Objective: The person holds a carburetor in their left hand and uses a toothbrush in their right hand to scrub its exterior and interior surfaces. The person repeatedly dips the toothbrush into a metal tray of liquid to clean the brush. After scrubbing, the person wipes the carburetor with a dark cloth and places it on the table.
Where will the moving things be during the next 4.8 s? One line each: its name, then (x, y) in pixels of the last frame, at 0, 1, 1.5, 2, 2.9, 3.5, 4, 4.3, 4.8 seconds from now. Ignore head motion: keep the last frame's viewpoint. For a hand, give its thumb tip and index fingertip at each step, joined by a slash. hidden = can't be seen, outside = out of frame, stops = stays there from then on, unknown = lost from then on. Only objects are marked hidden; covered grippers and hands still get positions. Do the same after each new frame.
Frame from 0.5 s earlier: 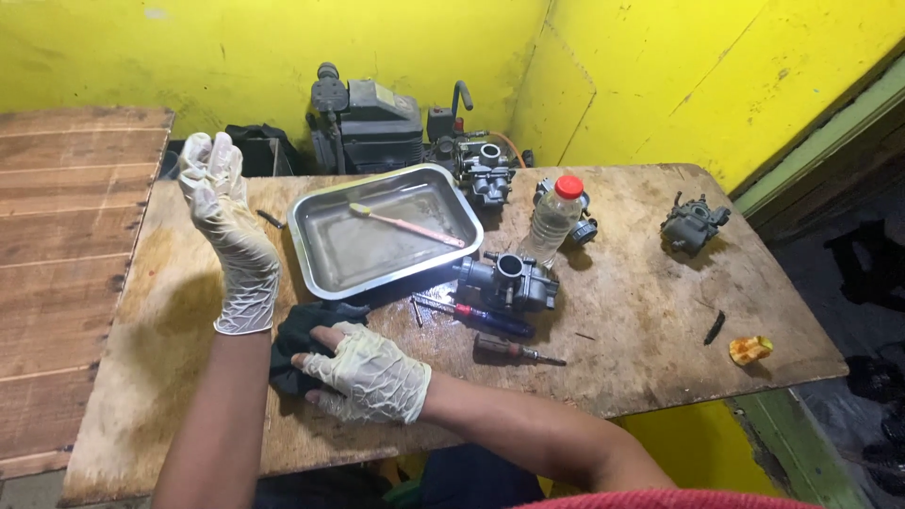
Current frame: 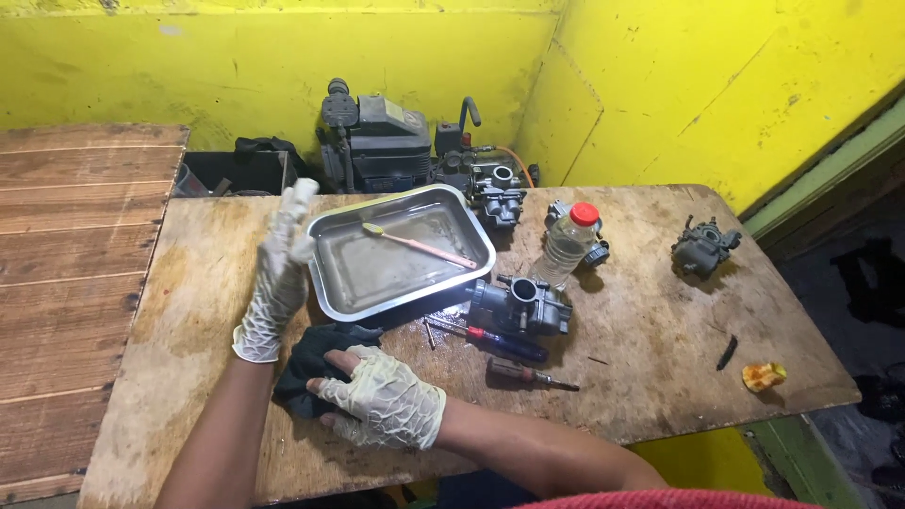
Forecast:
left hand: (307, 233)/(309, 187) (365, 283)/(302, 199) (359, 277)/(306, 210) (316, 255)/(234, 192) (231, 232)/(207, 189) (253, 249)/(229, 198) (269, 243)/(275, 200) (260, 267)/(298, 217) (271, 283)/(304, 227)

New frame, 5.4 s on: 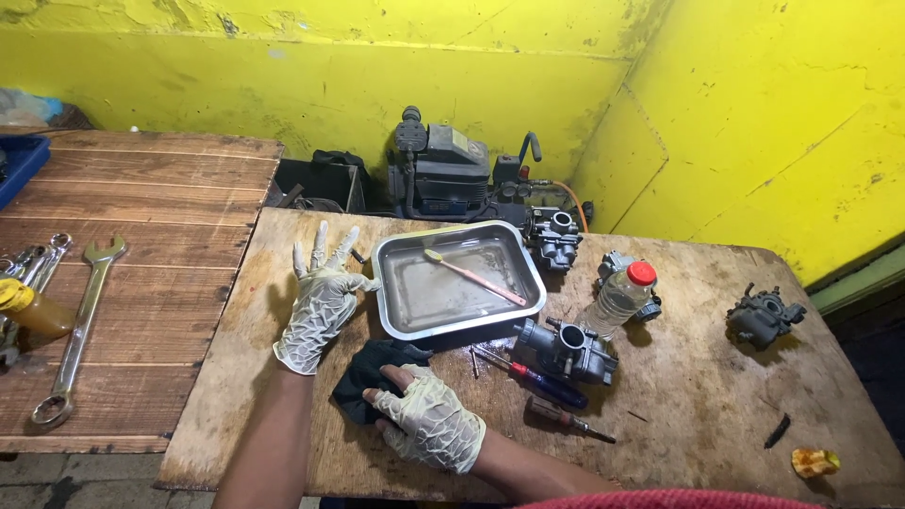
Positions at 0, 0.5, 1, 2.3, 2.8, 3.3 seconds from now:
left hand: (371, 284)/(379, 290) (338, 293)/(375, 251) (340, 282)/(379, 246) (417, 260)/(444, 224) (471, 243)/(494, 219) (500, 251)/(519, 229)

